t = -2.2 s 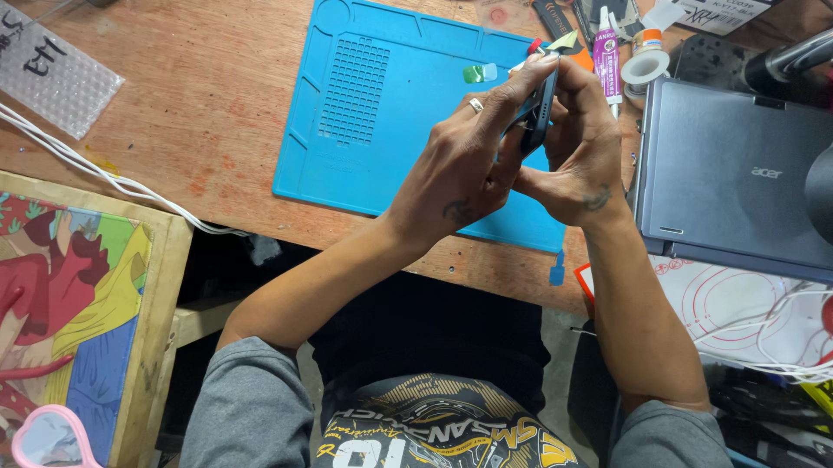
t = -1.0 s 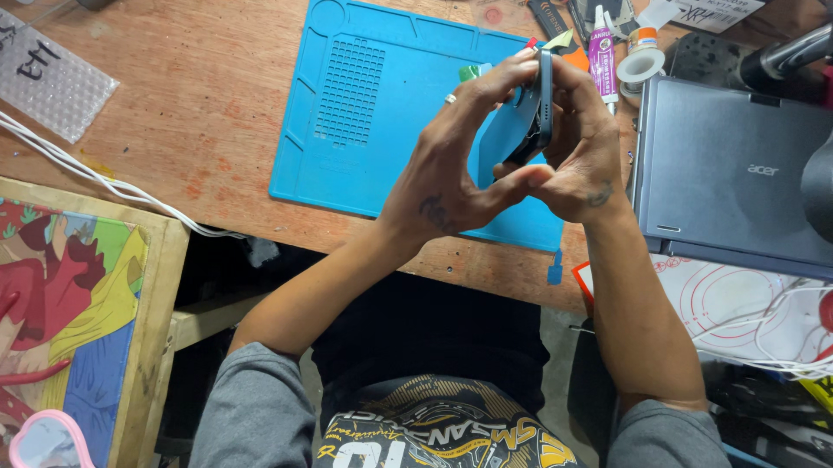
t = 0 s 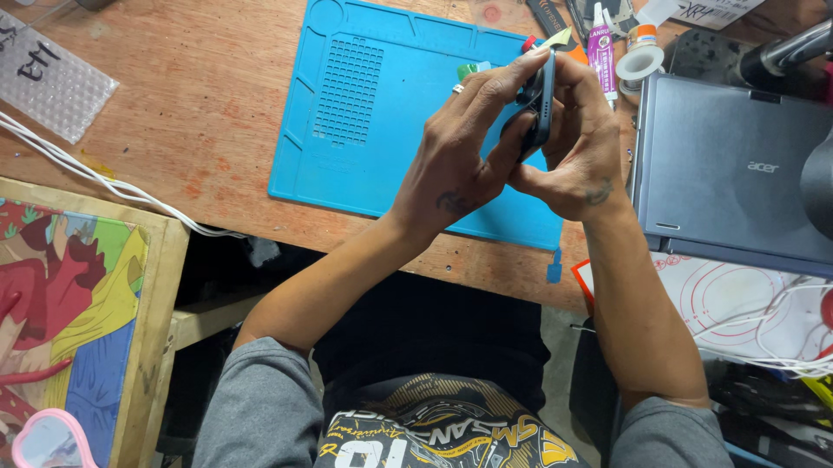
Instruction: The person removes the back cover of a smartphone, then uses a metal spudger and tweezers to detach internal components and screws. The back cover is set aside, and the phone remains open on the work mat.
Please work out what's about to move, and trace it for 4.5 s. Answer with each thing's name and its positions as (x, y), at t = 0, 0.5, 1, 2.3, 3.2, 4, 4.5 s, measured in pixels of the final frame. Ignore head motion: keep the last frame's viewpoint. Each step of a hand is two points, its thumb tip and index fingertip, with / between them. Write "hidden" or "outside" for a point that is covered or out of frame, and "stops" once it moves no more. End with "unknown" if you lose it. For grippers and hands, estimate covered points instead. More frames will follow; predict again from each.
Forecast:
dark smartphone body: (541, 108) (536, 111) (536, 109) (565, 98) (554, 103) (554, 101) (562, 101)
gray phone back cover: (523, 109) (522, 110) (520, 108) (546, 90) (544, 91) (544, 91) (551, 89)
left hand: (531, 117)/(533, 61) (523, 115)/(528, 64) (517, 115)/(528, 73) (526, 167)/(515, 99) (506, 149)/(514, 102) (509, 155)/(520, 98) (513, 151)/(516, 107)
right hand: (505, 165)/(536, 68) (498, 172)/(534, 71) (494, 171)/(535, 71) (518, 140)/(556, 57) (508, 133)/(550, 55) (508, 142)/(539, 76) (516, 133)/(550, 73)

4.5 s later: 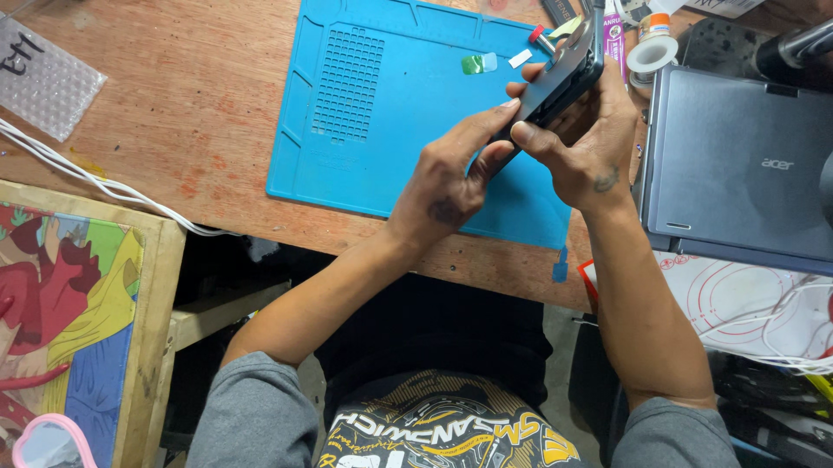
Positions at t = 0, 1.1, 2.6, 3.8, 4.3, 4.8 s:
left hand: (512, 147)/(517, 100) (517, 159)/(513, 107) (504, 146)/(509, 113) (507, 150)/(521, 112) (496, 157)/(512, 119) (488, 170)/(510, 114)
right hand: (516, 129)/(553, 63) (534, 116)/(558, 54) (501, 124)/(530, 70) (518, 115)/(552, 61) (502, 118)/(540, 45) (508, 131)/(536, 68)

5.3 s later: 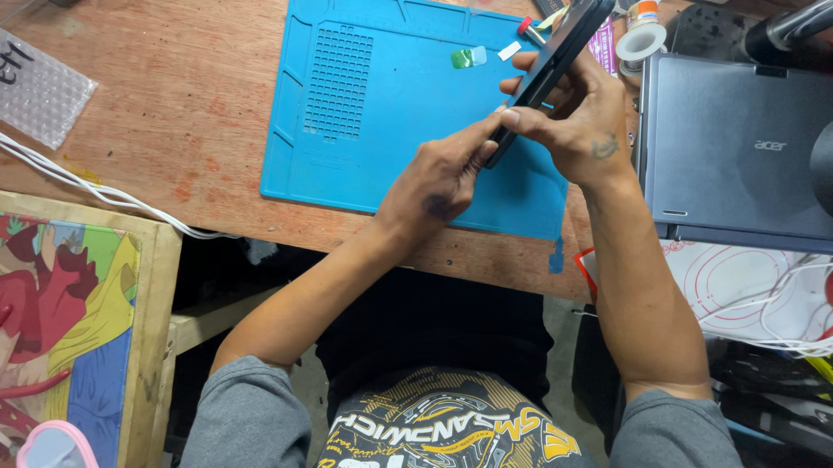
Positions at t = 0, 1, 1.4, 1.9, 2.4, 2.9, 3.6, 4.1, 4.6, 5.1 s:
left hand: (493, 150)/(508, 102) (491, 154)/(500, 120) (477, 160)/(496, 126) (496, 146)/(504, 121) (508, 178)/(500, 125) (481, 139)/(491, 113) (486, 145)/(475, 130) (491, 178)/(484, 133) (474, 138)/(487, 108) (464, 123)/(466, 114)
right hand: (503, 114)/(525, 55) (521, 105)/(527, 64) (517, 110)/(521, 68) (534, 98)/(518, 73) (547, 89)/(514, 71) (542, 78)/(508, 47) (549, 91)/(523, 48) (545, 102)/(519, 52) (550, 92)/(528, 40) (545, 95)/(517, 50)

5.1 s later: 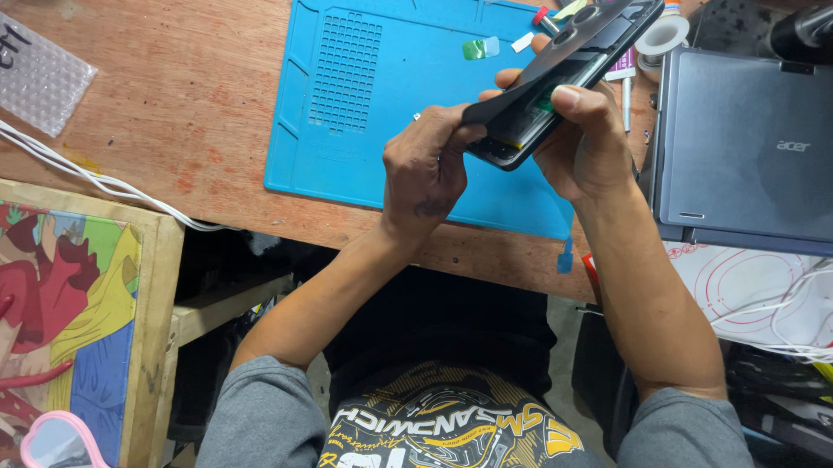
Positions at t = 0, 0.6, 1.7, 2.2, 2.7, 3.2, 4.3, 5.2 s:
dark smartphone body: (570, 86) (565, 87) (553, 93) (548, 103) (542, 110) (563, 102) (528, 116) (546, 109)
gray phone back cover: (554, 68) (547, 72) (541, 68) (545, 67) (536, 69) (550, 76) (496, 73) (534, 94)
left hand: (476, 119)/(478, 110) (495, 156)/(494, 125) (463, 121)/(466, 117) (460, 114)/(461, 111) (435, 102)/(436, 108) (494, 151)/(490, 97) (436, 99)/(444, 92) (498, 188)/(498, 98)
right hand: (563, 93)/(533, 43) (567, 81)/(520, 45) (566, 93)/(513, 51) (566, 113)/(513, 60) (553, 125)/(504, 57) (586, 89)/(536, 53) (565, 108)/(489, 97) (589, 82)/(507, 78)

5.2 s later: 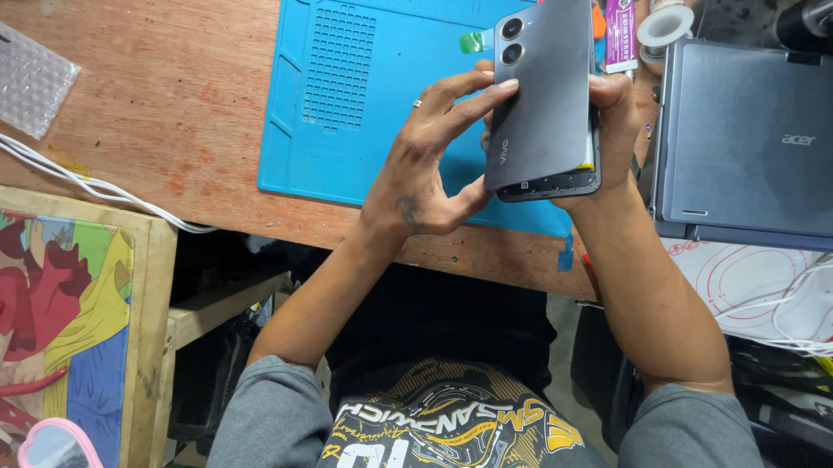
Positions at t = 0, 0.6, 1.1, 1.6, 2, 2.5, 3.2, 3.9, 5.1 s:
dark smartphone body: (553, 107) (548, 117) (524, 137) (517, 142) (517, 128) (518, 115) (494, 125) (493, 128) (483, 122)
gray phone back cover: (541, 91) (542, 107) (505, 80) (461, 77) (501, 72) (487, 108) (472, 109) (443, 117) (435, 119)
left hand: (503, 187)/(505, 95) (502, 153)/(503, 81) (469, 113)/(483, 103) (431, 109)/(439, 93) (454, 114)/(464, 98) (472, 128)/(442, 24) (469, 129)/(472, 30) (468, 85)/(463, 16) (451, 61)/outside
right hand: (598, 80)/(513, 74) (595, 96)/(508, 76) (566, 122)/(489, 113) (555, 118)/(470, 129) (556, 129)/(486, 122) (506, 163)/(492, 79) (481, 177)/(476, 77) (474, 175)/(467, 96) (467, 163)/(462, 103)

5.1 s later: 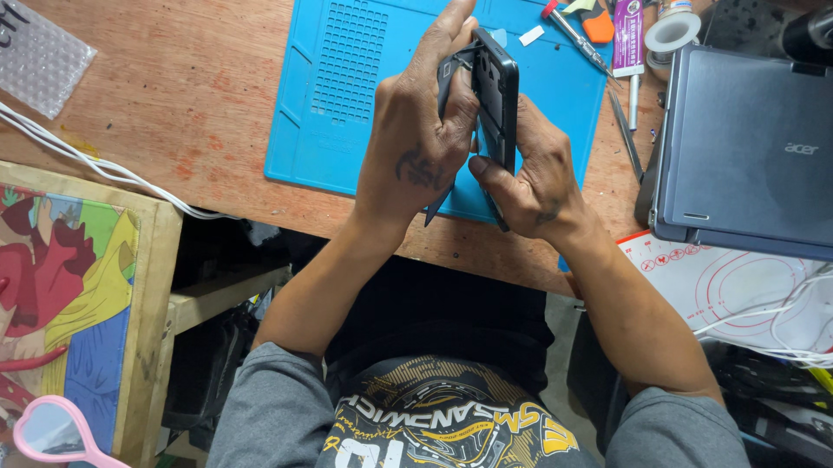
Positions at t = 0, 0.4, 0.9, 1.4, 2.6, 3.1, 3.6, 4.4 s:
dark smartphone body: (496, 122) (501, 123) (502, 126) (507, 129) (515, 122) (521, 117) (520, 125) (542, 131)
gray phone back cover: (449, 117) (452, 119) (448, 123) (445, 128) hidden hidden (461, 86) (424, 135)
left hand: (467, 59)/outside (463, 67)/outside (444, 76)/(452, 12) (442, 76)/(447, 9) (454, 117)/(476, 10) (453, 103)/(478, 12) (422, 109)/(473, 33) (441, 99)/(469, 109)
right hand: (478, 163)/(475, 102) (479, 156)/(474, 114) (486, 159)/(476, 123) (498, 167)/(478, 130) (489, 167)/(501, 73) (495, 168)/(515, 68) (500, 181)/(515, 63) (556, 179)/(492, 133)

